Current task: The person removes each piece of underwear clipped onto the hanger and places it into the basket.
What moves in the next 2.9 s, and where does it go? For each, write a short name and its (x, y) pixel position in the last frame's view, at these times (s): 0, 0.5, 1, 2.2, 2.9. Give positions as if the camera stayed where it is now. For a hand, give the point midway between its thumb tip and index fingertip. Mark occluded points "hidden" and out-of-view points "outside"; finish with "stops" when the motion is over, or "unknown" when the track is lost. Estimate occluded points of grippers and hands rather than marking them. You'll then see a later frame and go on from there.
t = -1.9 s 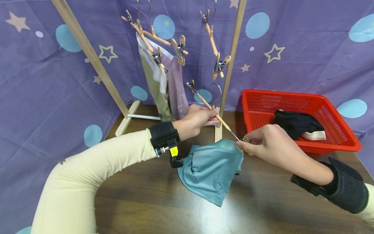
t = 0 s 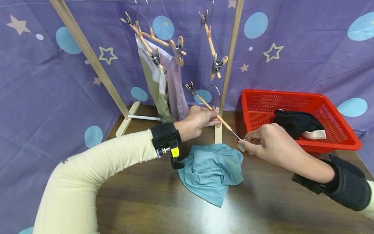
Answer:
wooden clip hanger: (214, 112) (213, 113) (209, 114) (197, 94) (199, 61)
left hand: (213, 112) (212, 112) (208, 112) (198, 89) (200, 58)
right hand: (239, 148) (235, 148) (231, 150) (235, 158) (231, 154)

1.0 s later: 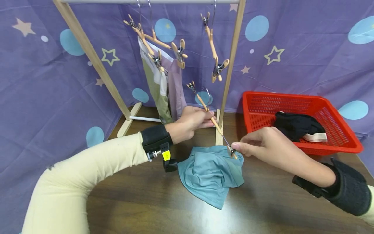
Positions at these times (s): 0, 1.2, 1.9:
wooden clip hanger: (210, 116) (198, 96) (200, 63)
left hand: (210, 114) (200, 91) (202, 60)
right hand: (232, 151) (236, 160) (232, 156)

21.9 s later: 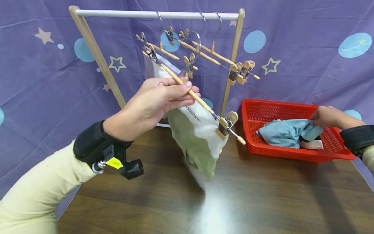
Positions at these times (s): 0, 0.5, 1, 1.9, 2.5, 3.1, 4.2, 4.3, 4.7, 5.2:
wooden clip hanger: (186, 87) (196, 92) (201, 97) (207, 105) (208, 106) (210, 108) (213, 113) (213, 113) (207, 110) (205, 112)
olive green and white underwear: (196, 133) (204, 138) (206, 137) (208, 141) (208, 141) (209, 142) (191, 152) stops
left hand: (189, 87) (199, 91) (204, 95) (208, 102) (209, 104) (209, 107) (212, 112) (213, 112) (207, 109) (206, 112)

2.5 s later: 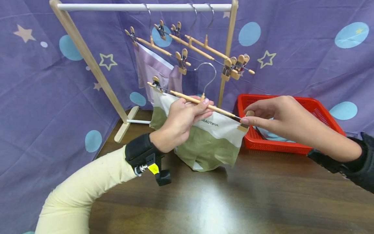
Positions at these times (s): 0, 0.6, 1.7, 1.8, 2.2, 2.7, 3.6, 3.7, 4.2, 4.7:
wooden clip hanger: (202, 104) (204, 106) (207, 110) (207, 110) (202, 108) (199, 110) (190, 119) (189, 121) (188, 134) (187, 144)
olive green and white underwear: (203, 140) (204, 140) (185, 152) (185, 152) (184, 151) (183, 150) (181, 150) (181, 150) (184, 153) (185, 156)
left hand: (203, 101) (203, 104) (207, 110) (208, 110) (202, 107) (201, 110) (191, 118) (190, 121) (189, 131) (191, 142)
right hand: (239, 123) (240, 122) (242, 128) (242, 129) (245, 129) (243, 134) (233, 142) (234, 140) (237, 133) (242, 129)

